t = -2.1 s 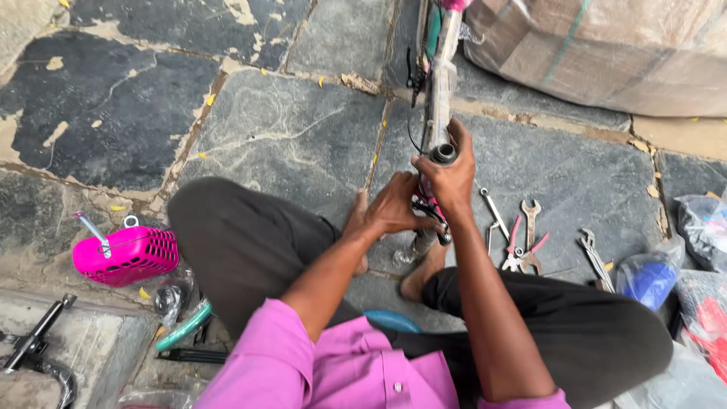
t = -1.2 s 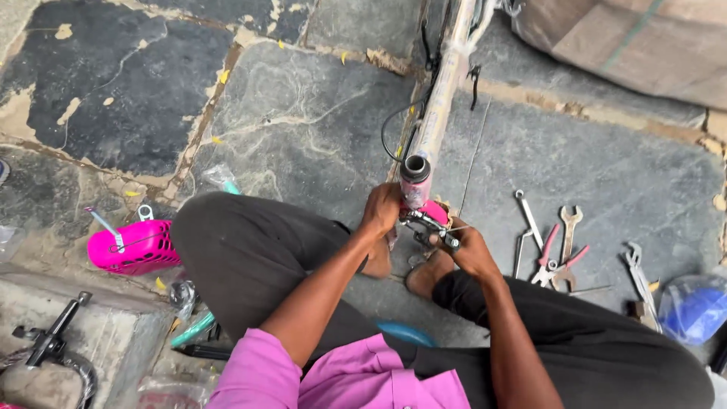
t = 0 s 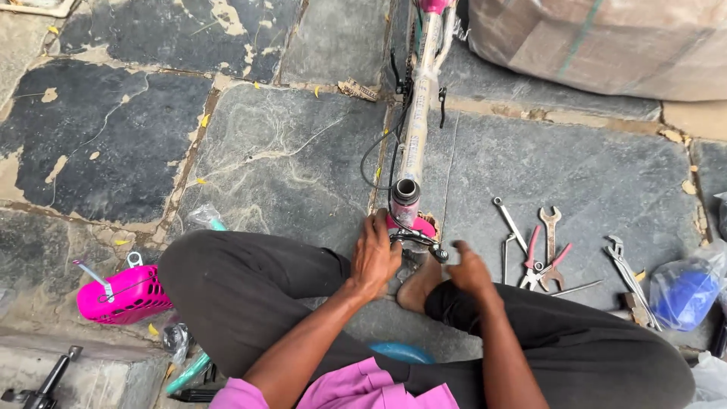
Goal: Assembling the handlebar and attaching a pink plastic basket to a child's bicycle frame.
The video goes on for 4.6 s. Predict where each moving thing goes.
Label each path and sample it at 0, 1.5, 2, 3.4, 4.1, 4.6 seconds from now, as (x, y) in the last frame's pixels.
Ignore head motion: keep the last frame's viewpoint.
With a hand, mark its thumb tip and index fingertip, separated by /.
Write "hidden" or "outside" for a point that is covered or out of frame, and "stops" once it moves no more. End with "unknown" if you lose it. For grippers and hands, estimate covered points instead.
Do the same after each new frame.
pink bicycle frame wrapped in cardboard: (420, 108) (428, 128) (421, 131) (426, 138) (426, 130) (421, 134)
black caliper brake: (418, 240) (433, 251) (427, 257) (419, 263) stops
left hand: (396, 241)/(380, 209) (403, 211)/(405, 214) (399, 205)/(406, 209) (404, 218)/(410, 215) (412, 223)/(414, 231) (395, 207)/(387, 214)
right hand: (451, 265)/(459, 242) (454, 255)/(474, 223) (445, 259)/(465, 222) (439, 271)/(429, 256) (436, 264)/(425, 250) (435, 269)/(418, 252)

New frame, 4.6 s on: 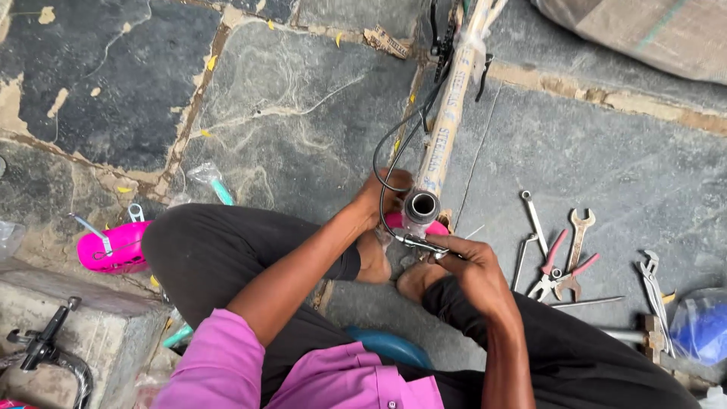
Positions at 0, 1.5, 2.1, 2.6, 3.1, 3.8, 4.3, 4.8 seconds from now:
black caliper brake: (426, 245) (405, 244) (412, 246) (411, 244) (417, 259) (392, 287) (390, 286) (389, 269)
left hand: (411, 183)/(401, 189) (396, 237)/(407, 231) (401, 232)/(408, 234) (398, 230)/(408, 225) (397, 230)/(395, 214) (345, 245)/(358, 238) (363, 246)/(380, 245) (346, 244)/(349, 255)
right hand: (443, 261)/(428, 240) (411, 251)/(419, 240) (424, 255)/(425, 241) (420, 253)/(425, 239) (411, 263)/(418, 246) (425, 264)/(404, 276) (428, 261)/(413, 265) (411, 268)/(398, 269)

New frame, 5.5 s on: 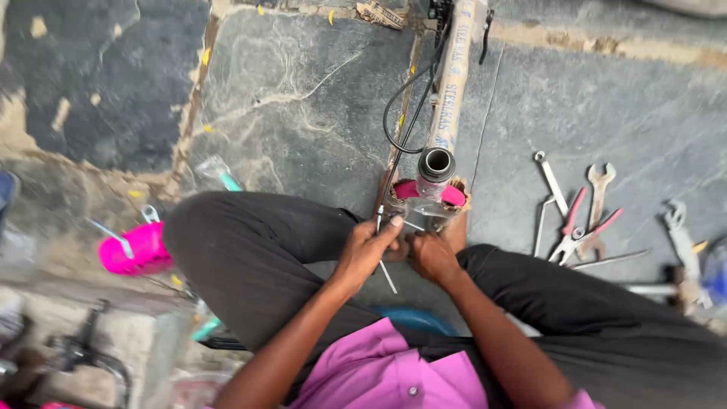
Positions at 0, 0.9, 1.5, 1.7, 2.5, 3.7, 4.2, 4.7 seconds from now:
black caliper brake: (407, 233) (417, 233) (415, 231) (414, 229) (413, 228) (415, 231) (413, 226) (418, 222)
left hand: (397, 221)/(396, 240) (409, 215)/(382, 168) (412, 217)/(391, 175) (403, 213)/(387, 177) (406, 211)/(379, 175) (408, 212)/(381, 171) (408, 211)/(378, 173) (410, 206)/(416, 220)
right hand: (413, 255)/(408, 239) (435, 246)/(441, 235) (431, 235)/(435, 220) (430, 244)/(443, 226) (441, 241)/(447, 238) (436, 237)/(441, 226) (433, 228)/(441, 233) (457, 247)/(460, 231)

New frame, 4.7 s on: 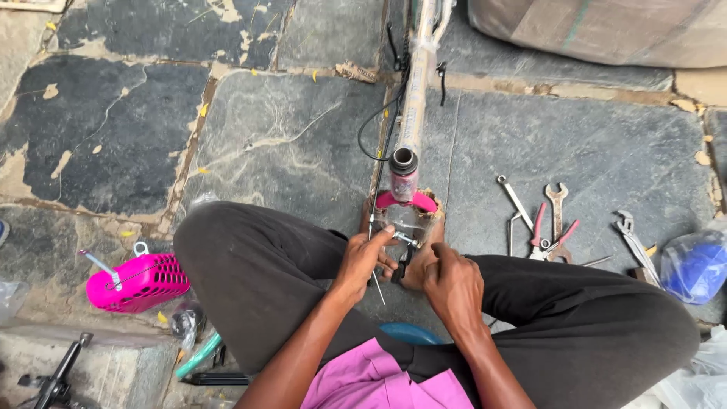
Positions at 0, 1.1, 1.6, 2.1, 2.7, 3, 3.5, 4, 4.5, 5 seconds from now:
pink bicycle frame wrapped in cardboard: (416, 93) (416, 93) (416, 93) (416, 93) (416, 93) (416, 93) (416, 93) (399, 103) (422, 101) (407, 110)
black caliper brake: (398, 244) (356, 256) (347, 260) (361, 274) (357, 286) (361, 280) (368, 281) (361, 280) (371, 280) (357, 274)
small silver spanner: hidden (548, 325) hidden hidden (410, 308) (407, 305) hidden hidden hidden hidden
left hand: (389, 229)/(396, 244) (349, 250)/(359, 258) (340, 271)/(336, 263) (343, 277)/(377, 258) (362, 302)/(377, 273) (376, 308)/(382, 276) (380, 301)/(382, 275) (374, 294)/(375, 274) (381, 294)/(390, 279) (364, 291)/(370, 275)
right hand: (434, 261)/(435, 248) (510, 284)/(513, 279) (526, 256)/(504, 252) (433, 207)/(382, 216) (407, 292)/(398, 301) (406, 293)/(397, 301) (420, 270)/(400, 254) (366, 173)/(389, 164) (403, 176)/(435, 178) (423, 206)/(437, 197)

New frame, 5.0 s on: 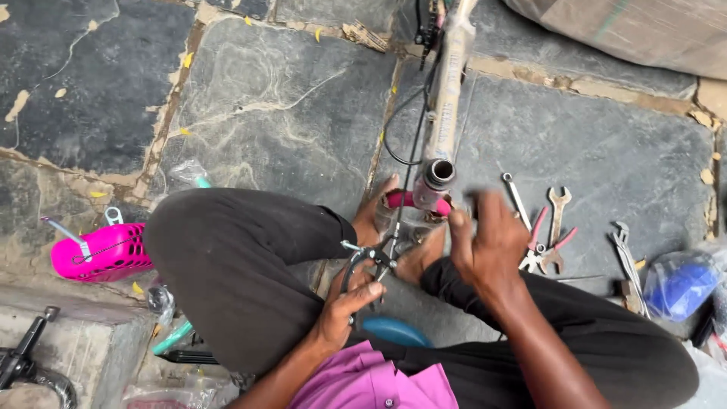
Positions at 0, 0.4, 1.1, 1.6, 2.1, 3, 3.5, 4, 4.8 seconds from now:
black caliper brake: (366, 266) (380, 275) (374, 272) (373, 271) (364, 270) (308, 359) (269, 382) (211, 159) hidden
small silver spanner: hidden (412, 312) (427, 270) (421, 266) (423, 263) (374, 356) (342, 381) (408, 301) (461, 238)
left hand: (372, 287)/(379, 267) (385, 289)/(403, 278) (378, 280)/(396, 263) (381, 284)/(393, 266) (376, 301)/(371, 277) (312, 398)/(330, 323) outside/(305, 359) (214, 157)/(213, 148) (394, 209)/(390, 192)
right hand: (452, 206)/(467, 196) (417, 287)/(404, 290) (406, 276)/(419, 262) (413, 278)/(416, 264) (413, 254)/(417, 252) (386, 361)/(374, 327) (367, 369)/(345, 330) (505, 227)/(510, 228) (573, 206)/(576, 197)

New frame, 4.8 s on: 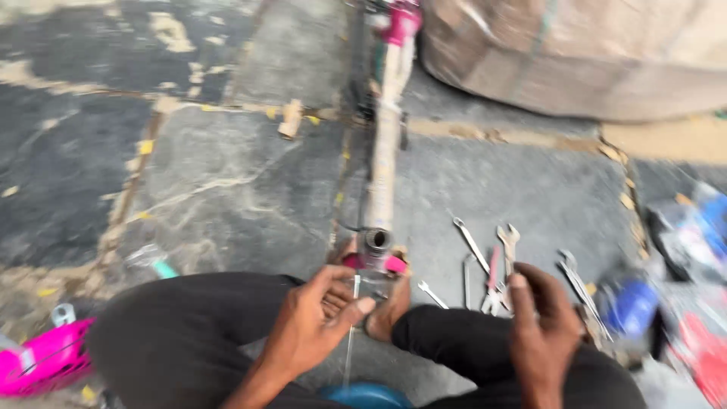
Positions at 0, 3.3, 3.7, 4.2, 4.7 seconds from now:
large rusty open-end wrench: (509, 259) (357, 326) (412, 303) (465, 288) (325, 303)
left hand: (356, 298)/(352, 279) (392, 265)/(379, 250) (397, 267)/(380, 256) (393, 263)/(377, 251) (351, 251)/(370, 266)
right hand: (519, 279)/(521, 268) (368, 277)/(354, 285) (407, 288)/(405, 306) (457, 271)/(451, 269) (349, 273)/(340, 268)

